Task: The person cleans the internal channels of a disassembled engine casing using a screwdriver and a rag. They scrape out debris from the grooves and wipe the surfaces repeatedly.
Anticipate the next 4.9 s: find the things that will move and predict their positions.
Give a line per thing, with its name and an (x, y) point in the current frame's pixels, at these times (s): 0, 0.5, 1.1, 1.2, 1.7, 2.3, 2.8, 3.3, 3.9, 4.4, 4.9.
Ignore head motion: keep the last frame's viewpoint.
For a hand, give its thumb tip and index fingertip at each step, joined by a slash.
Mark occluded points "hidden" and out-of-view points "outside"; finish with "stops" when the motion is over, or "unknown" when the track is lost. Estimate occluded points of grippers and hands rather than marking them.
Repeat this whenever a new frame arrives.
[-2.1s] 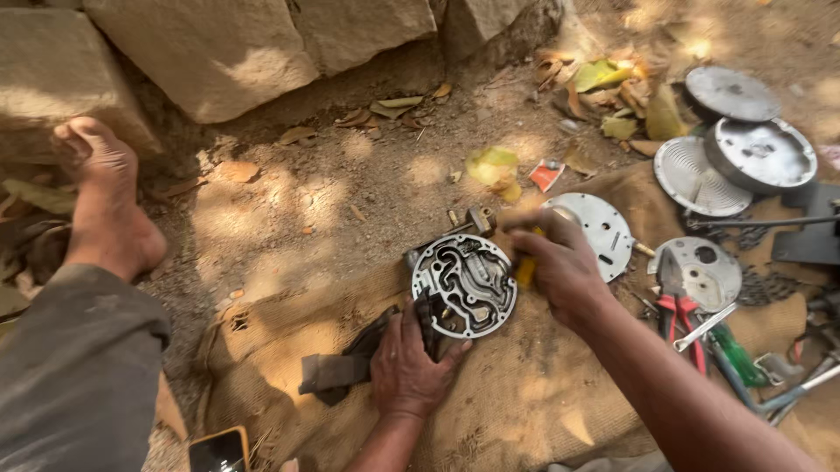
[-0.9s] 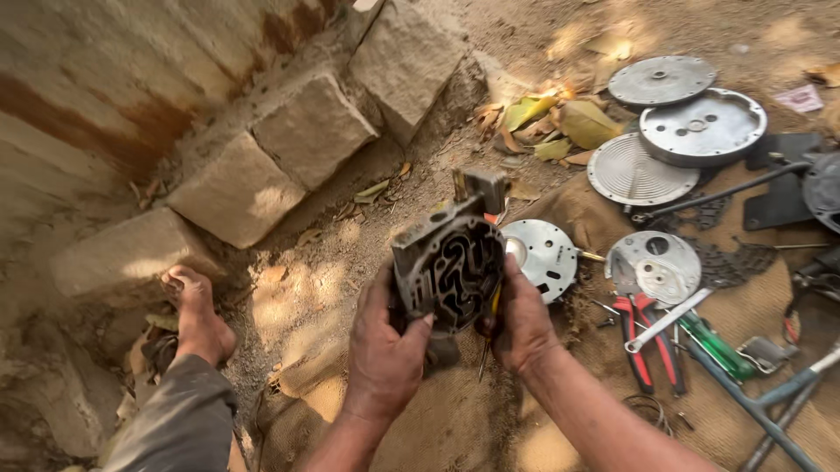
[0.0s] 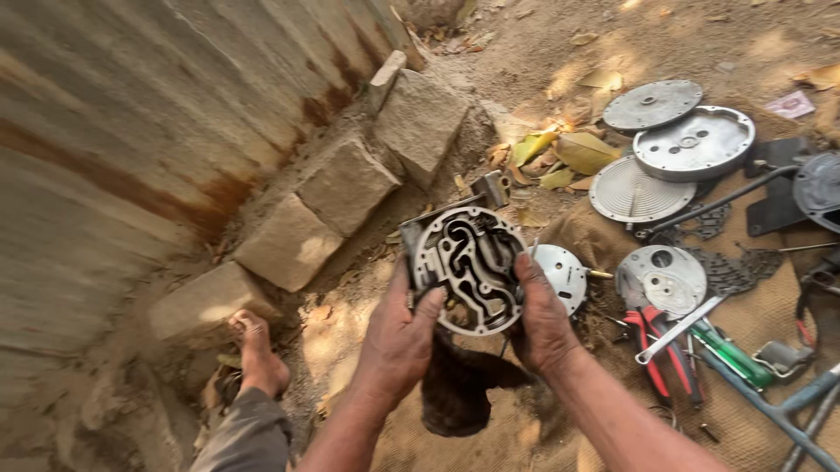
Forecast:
round grooved metal engine casing: (471, 270) (485, 256) (486, 259) (485, 252) (441, 296) (452, 268) (452, 277) (450, 274) (446, 298) (452, 296) (454, 298)
yellow-handled screwdriver: (512, 319) (519, 323) (501, 344) (508, 334) (509, 322) (504, 314) (511, 315) (509, 311) (513, 305) (530, 282) (534, 281)
dark striped rag: (459, 387) outside outside outside outside (477, 467) (478, 447) outside stops
left hand: (439, 287)/(414, 244) (448, 462)/(464, 417) (220, 304)/(212, 288) (177, 288)/(164, 275) (176, 263)/(185, 261) (327, 343)/(330, 337) (313, 330)/(315, 324) (271, 312)/(268, 303) (360, 335)/(363, 318) (405, 332)/(393, 294) (414, 341)/(400, 298)
right hand: (520, 254)/(488, 252) (537, 252)/(507, 262) (532, 261)/(504, 261) (525, 261)/(499, 263) (489, 284)/(484, 269) (501, 274)/(501, 257) (504, 277)/(496, 261) (502, 274)/(496, 260) (495, 280)/(486, 268) (522, 276)/(506, 259) (532, 268)/(509, 260)

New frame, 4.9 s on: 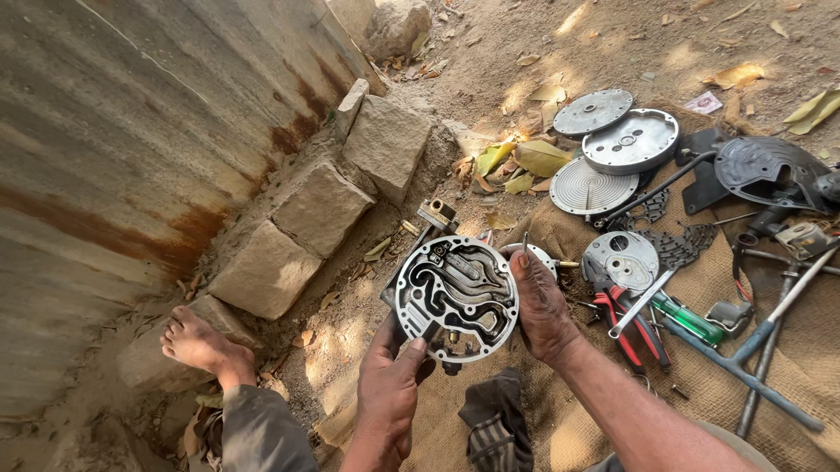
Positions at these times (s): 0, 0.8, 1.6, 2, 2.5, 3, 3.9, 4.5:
round grooved metal engine casing: (455, 298) (480, 269) (507, 255) (509, 253) (509, 256) (501, 254) (492, 317) (476, 268)
yellow-handled screwdriver: (525, 273) (515, 334) (518, 334) (517, 330) (518, 338) (530, 322) (541, 267) (514, 303)
left hand: (423, 341)/(405, 305) (454, 307)/(425, 256) (472, 276)/(449, 221) (479, 260)/(458, 208) (483, 266)/(455, 208) (468, 279)/(434, 212) (468, 314)/(451, 322) (433, 282)/(456, 296)
right hand: (522, 260)/(500, 258) (542, 244)/(497, 244) (565, 251)/(504, 240) (569, 256)/(505, 258) (557, 250)/(502, 244) (560, 237)/(508, 239) (558, 240)/(505, 262) (543, 248)/(491, 243)

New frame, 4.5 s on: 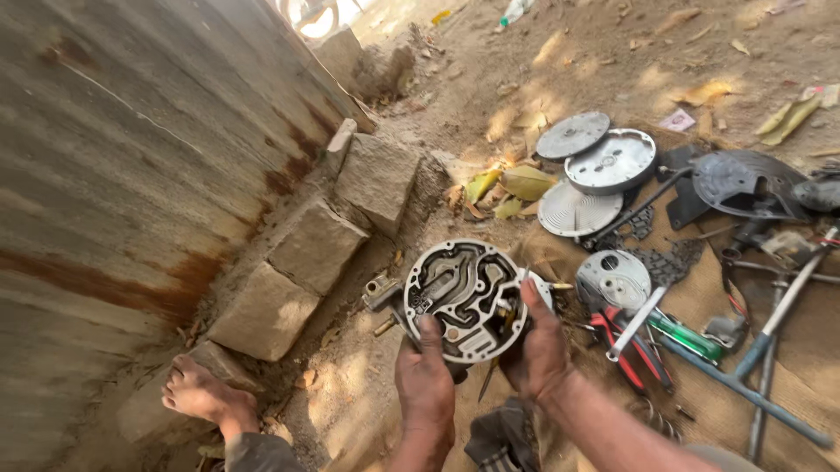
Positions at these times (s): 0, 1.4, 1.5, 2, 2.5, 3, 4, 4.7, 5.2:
round grooved metal engine casing: (463, 300) (475, 309) (476, 310) (474, 318) (471, 332) (455, 368) (475, 382) stops
yellow-handled screwdriver: (504, 334) hidden hidden (522, 292) (513, 292) (519, 316) (488, 329) (491, 327) (492, 323)
left hand: (420, 317)/(446, 329) (485, 358)/(469, 379) (484, 359)/(464, 383) (494, 381)/(488, 409) (439, 345)/(416, 344) (433, 390)/(436, 407) (489, 435)/(439, 411) (494, 430)/(440, 415) (493, 431)/(437, 417)
right hand: (528, 277)/(478, 273) (538, 263)/(485, 269) (538, 262)/(485, 268) (534, 263)/(481, 278) (523, 264)/(474, 282) (518, 271)/(506, 275) (492, 325)/(485, 323) stops

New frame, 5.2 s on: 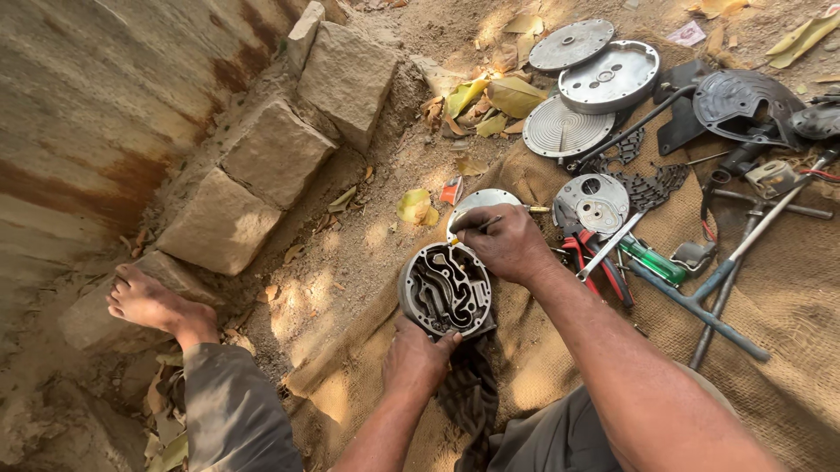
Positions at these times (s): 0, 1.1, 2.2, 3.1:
right hand: (463, 233)/(457, 228) (451, 254)/(449, 248) (450, 246)/(449, 241) (448, 244)/(449, 242)

